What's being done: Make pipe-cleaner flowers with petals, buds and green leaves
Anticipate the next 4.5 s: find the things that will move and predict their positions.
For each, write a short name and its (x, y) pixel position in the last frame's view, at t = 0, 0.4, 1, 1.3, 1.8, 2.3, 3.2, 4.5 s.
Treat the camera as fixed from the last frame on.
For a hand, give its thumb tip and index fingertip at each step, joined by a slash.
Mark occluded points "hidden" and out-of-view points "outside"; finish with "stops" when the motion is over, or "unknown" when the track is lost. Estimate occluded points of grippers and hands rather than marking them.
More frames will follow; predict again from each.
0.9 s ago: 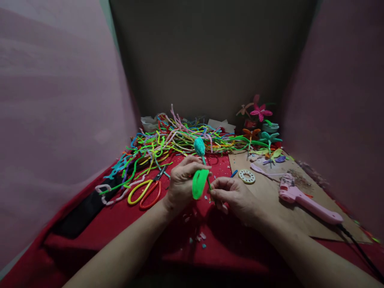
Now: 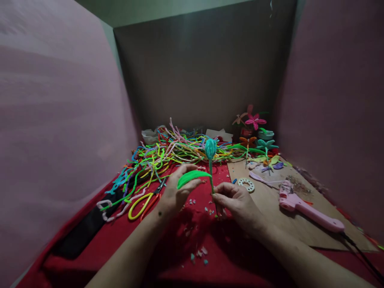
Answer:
teal pipe-cleaner flower bud with green stem and leaf: (211, 152) (211, 151) (230, 164) (229, 166) (229, 168) (228, 170) (229, 172) (232, 174)
left hand: (203, 180)/(200, 172) (217, 188)/(220, 187) (211, 190)/(216, 192) (211, 190)/(215, 193) (206, 182)/(206, 183) (224, 175)/(226, 173) (224, 180)/(227, 176) (225, 181)/(232, 176)
right hand: (212, 196)/(215, 199) (212, 195)/(214, 199) (241, 171)/(246, 160) (240, 170)/(245, 165) (235, 171)/(237, 170) (231, 176)/(231, 174) (230, 176)/(234, 166) (240, 170)/(222, 178)

